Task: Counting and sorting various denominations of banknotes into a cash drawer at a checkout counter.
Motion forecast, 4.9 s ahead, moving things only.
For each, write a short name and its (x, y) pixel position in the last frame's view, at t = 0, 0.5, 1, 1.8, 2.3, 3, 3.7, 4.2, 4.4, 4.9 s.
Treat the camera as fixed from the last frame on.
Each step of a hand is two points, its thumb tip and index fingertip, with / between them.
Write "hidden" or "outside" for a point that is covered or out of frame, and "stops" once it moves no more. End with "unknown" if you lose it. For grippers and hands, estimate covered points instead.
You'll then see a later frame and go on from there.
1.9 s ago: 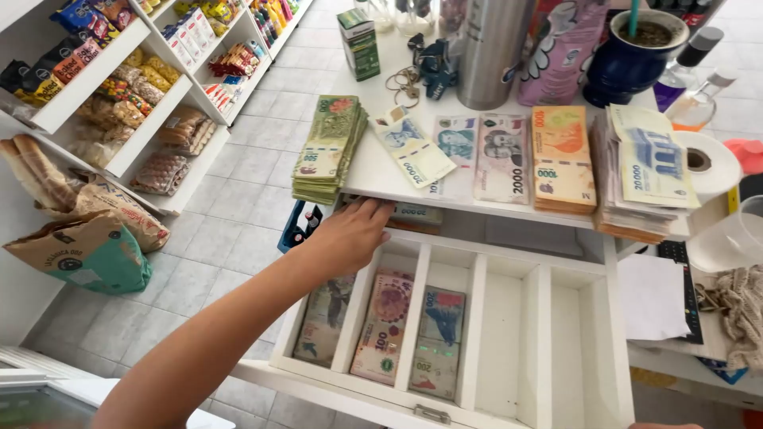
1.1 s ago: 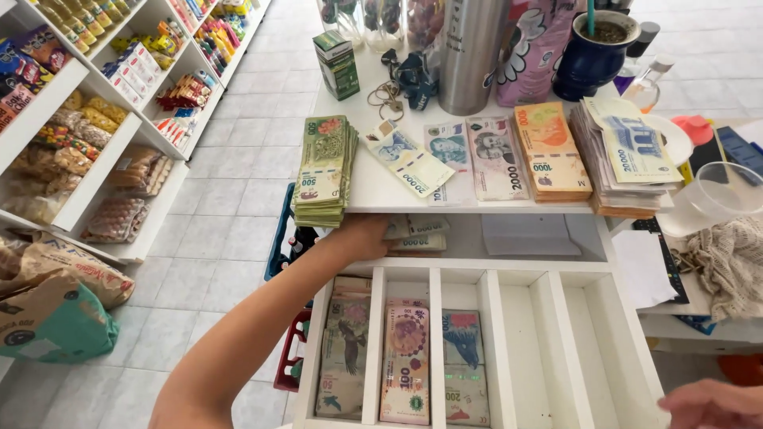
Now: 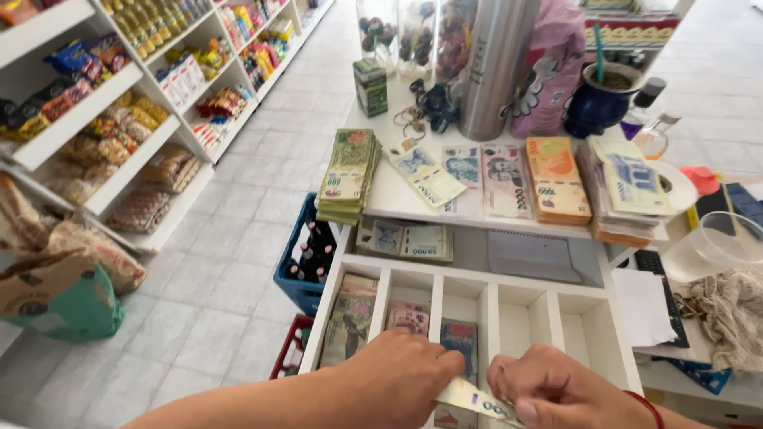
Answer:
thin bundle of 10,000 and 20,000 peso notes: (475, 400) (467, 406) (472, 331) (385, 276) (389, 273) (385, 248) (407, 261) (381, 238) (412, 253) (407, 255)
loose yellowish 20,000 peso notes: (424, 173) (424, 173) (424, 173) (417, 168) (425, 238) (426, 287) (465, 298) (548, 293) (466, 294) (466, 302)
tan rubber band: hidden hidden (516, 326) (500, 325) (489, 324) (492, 292) (494, 266) (600, 263) (591, 261) (565, 258)
left hand: (448, 409)/(438, 380) (435, 369)/(428, 365) (454, 300)/(467, 245) (395, 253)/(410, 249) (417, 266)/(409, 260) (424, 273)/(414, 265) (435, 288)/(420, 273) (411, 259)/(394, 242) (440, 287)/(431, 270) (446, 276)/(432, 260)
right hand: (514, 400)/(545, 410) (577, 396)/(533, 366) (479, 328)/(459, 314) (429, 239)/(427, 190) (436, 320)/(438, 315) (446, 283)/(461, 243) (460, 268)/(456, 260) (553, 270)/(566, 247) (473, 281)/(465, 283) (463, 282)/(452, 262)

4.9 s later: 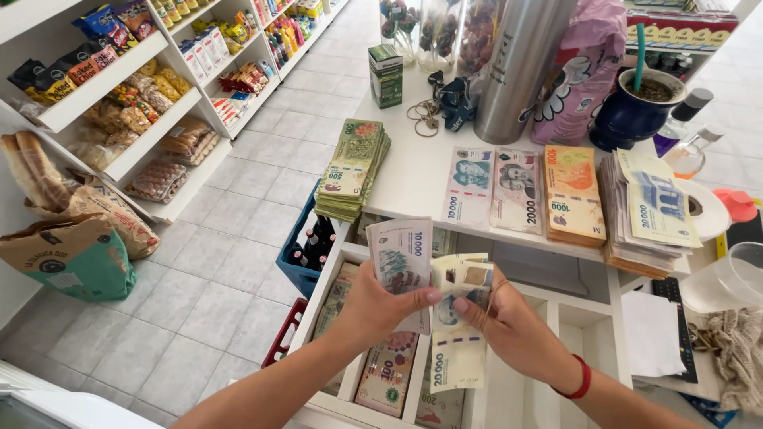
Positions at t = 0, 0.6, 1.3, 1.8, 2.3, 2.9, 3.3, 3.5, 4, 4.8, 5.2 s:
thin bundle of 10,000 and 20,000 peso notes: (402, 265) (436, 283) (407, 263) (433, 301) (456, 308) (455, 311) (451, 310) (451, 319) (459, 316) (453, 318) (432, 289)
loose yellowish 20,000 peso notes: (459, 319) (464, 304) (451, 305) (452, 313) (454, 330) stops
tan rubber band: (572, 285) (534, 277) (531, 290) (505, 301) (524, 331) (549, 300) (529, 308) (520, 311) (535, 318) (555, 317) (564, 316)
left hand: (440, 292)/(428, 271) (463, 334)/(462, 302) (393, 285)/(399, 267) (451, 324)/(445, 302) (481, 371)/(473, 322) (434, 295)/(446, 301) (430, 289)/(447, 298) (438, 302)/(443, 286) (445, 310)/(444, 294) (439, 318)/(436, 288) (438, 295)/(436, 279)
right hand: (457, 298)/(450, 274) (493, 265)/(485, 243) (494, 304)/(498, 276) (457, 304)/(460, 303) (489, 320)/(488, 318) (498, 299)/(497, 288) (484, 302)/(473, 296) (477, 305)/(473, 302) (489, 309)/(480, 305) (526, 351)/(514, 345) (517, 309)/(517, 299)

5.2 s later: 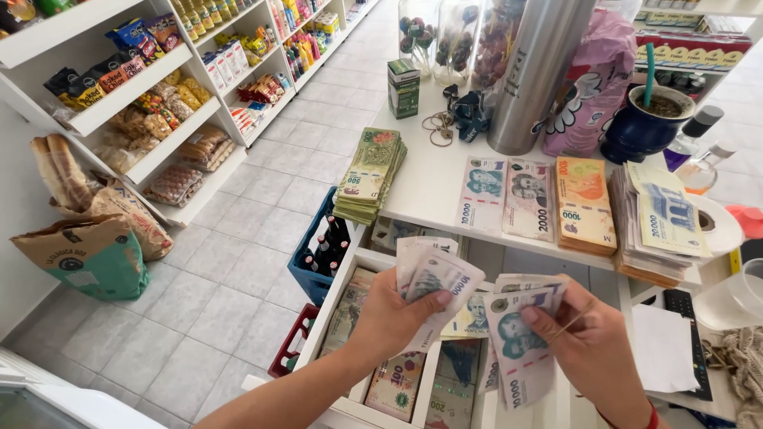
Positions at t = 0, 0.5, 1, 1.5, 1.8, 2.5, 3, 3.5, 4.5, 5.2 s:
thin bundle of 10,000 and 20,000 peso notes: (444, 290) (400, 288) (458, 336) (480, 310) (504, 341) (503, 307) (496, 372) (469, 337) (486, 358) (483, 319)
tan rubber band: (572, 319) (550, 335) (520, 347) (551, 343) (571, 341) (616, 335) (564, 336) (517, 337) (562, 338) (544, 296)
left hand: (451, 294)/(448, 280) (397, 276)/(423, 285) (476, 376)/(457, 287) (456, 303)/(455, 299) (466, 321)/(470, 323) (439, 301)/(435, 296) (465, 336)/(472, 327) (489, 355)/(500, 300) (481, 392)/(505, 384) (449, 317)/(442, 311)
right hand: (526, 312)/(526, 303) (503, 333)/(495, 332) (470, 356)/(464, 337) (541, 339)/(537, 324) (528, 334)/(509, 333) (576, 323)/(546, 310) (514, 342)/(492, 313) (485, 321)/(481, 319) (521, 325)/(513, 291) (508, 295)/(501, 289)

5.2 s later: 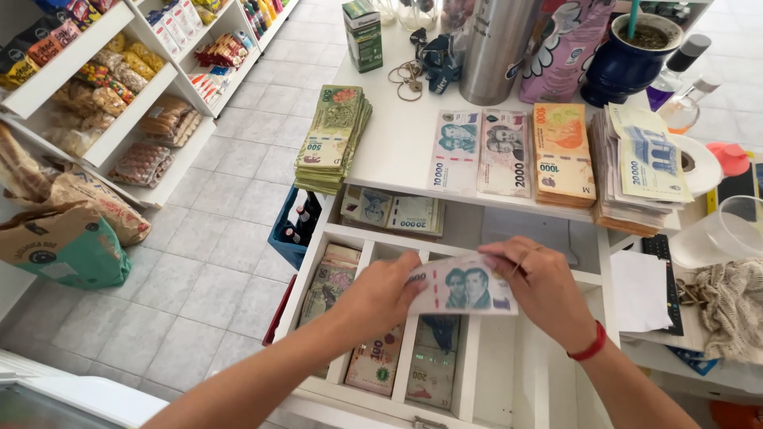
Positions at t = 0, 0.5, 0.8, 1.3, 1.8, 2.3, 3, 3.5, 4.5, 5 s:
thin bundle of 10,000 and 20,000 peso notes: (463, 287) (461, 293) (448, 263) (462, 269) (462, 278) (481, 304) (467, 290) (466, 255) (447, 311) (463, 303)
single 10,000 peso note: (455, 150) (455, 150) (455, 150) (455, 150) (455, 150) (480, 259) (459, 291) hidden hidden hidden
tan rubber band: (525, 259) (525, 265) (525, 268) hidden hidden hidden hidden hidden (520, 339) (528, 313)
left hand: (427, 289)/(420, 282) (421, 292)/(420, 270) (414, 262)/(420, 236) (410, 265)/(431, 247) (422, 209)/(436, 189) (441, 294)/(442, 293) (432, 302)/(439, 290) (405, 265)/(412, 242) (419, 296)/(434, 294) (419, 320)/(435, 320)
right hand: (488, 260)/(481, 254) (482, 283)/(484, 268) (484, 268)/(484, 249) (479, 273)/(491, 229) (487, 277)/(474, 259) (481, 288)/(470, 283) (478, 290)/(474, 280) (492, 279)/(496, 246) (469, 338)/(453, 321) (513, 288)/(515, 284)

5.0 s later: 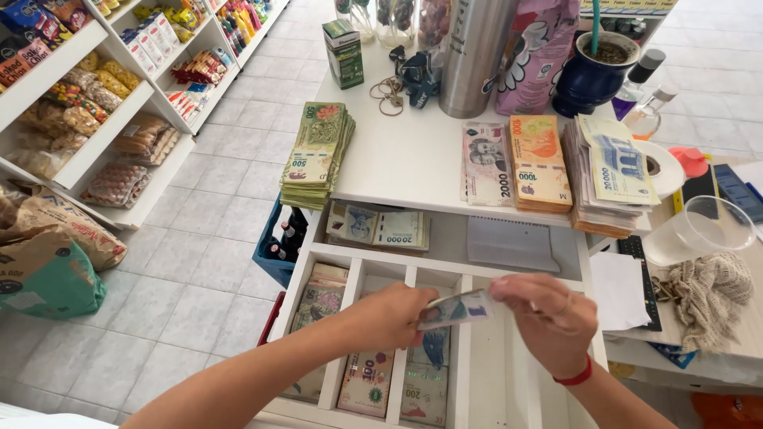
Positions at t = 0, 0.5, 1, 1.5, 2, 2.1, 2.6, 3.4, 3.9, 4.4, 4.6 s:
thin bundle of 10,000 and 20,000 peso notes: (453, 310) (449, 308) (452, 293) (453, 282) (434, 323) stops
thick bundle topped with 20,000 peso notes: (378, 228) (378, 228) (378, 228) (378, 228) (395, 232) (393, 235) (401, 233) (507, 336) (460, 426) outside (491, 418)
tan rubber band: (515, 317) (521, 295) (509, 287) (522, 276) (518, 275) (516, 279) (514, 278) (548, 297) (551, 379) (519, 371) (549, 366)
left hand: (409, 330)/(425, 330) (438, 326)/(440, 340) (434, 320)/(423, 288) (430, 323)/(420, 281) (357, 247)/(365, 237) (355, 243)/(362, 231) (377, 248)/(371, 221) (425, 321)/(468, 270) (393, 352)/(433, 344) (455, 352)/(497, 309) (410, 343)/(444, 333)
right hand: (499, 294)/(501, 290) (485, 294)/(469, 287) (484, 282)/(478, 297) (496, 265)/(490, 277) (491, 265)/(486, 273) (490, 269)/(485, 278) (492, 271)/(486, 280) (506, 316)/(478, 272) (492, 392)/(461, 344) (482, 367)/(492, 388) (534, 385)/(545, 400)

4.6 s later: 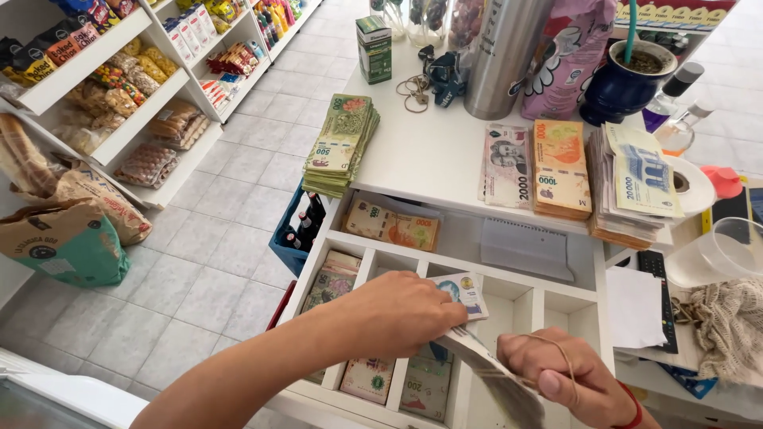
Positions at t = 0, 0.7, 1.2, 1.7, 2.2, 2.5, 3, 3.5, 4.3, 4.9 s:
thick bundle topped with 20,000 peso notes: (491, 372) (453, 239) (474, 254) (429, 263) (372, 208) (361, 202) (379, 210) (420, 239) (410, 221) (424, 231)
tan rubber band: hidden hidden hidden hidden (434, 157) (415, 79) (401, 79) hidden hidden hidden
left hand: (418, 329)/(452, 322) (445, 281)/(454, 274) (458, 299)/(472, 274) (437, 300)/(460, 289) (395, 226)/(411, 201) (382, 214)/(390, 196) (401, 226)/(411, 214) (446, 288)/(430, 256) (435, 254)/(428, 234) (445, 260)/(443, 240)
right hand: (538, 373)/(548, 391) (529, 291)/(506, 260) (474, 224)/(441, 252) (479, 313)/(451, 289) (450, 170)/(450, 180) (422, 72)/(437, 82) (412, 67)/(411, 74) (423, 254)/(447, 235) (468, 254)/(453, 227) (444, 250)/(443, 231)

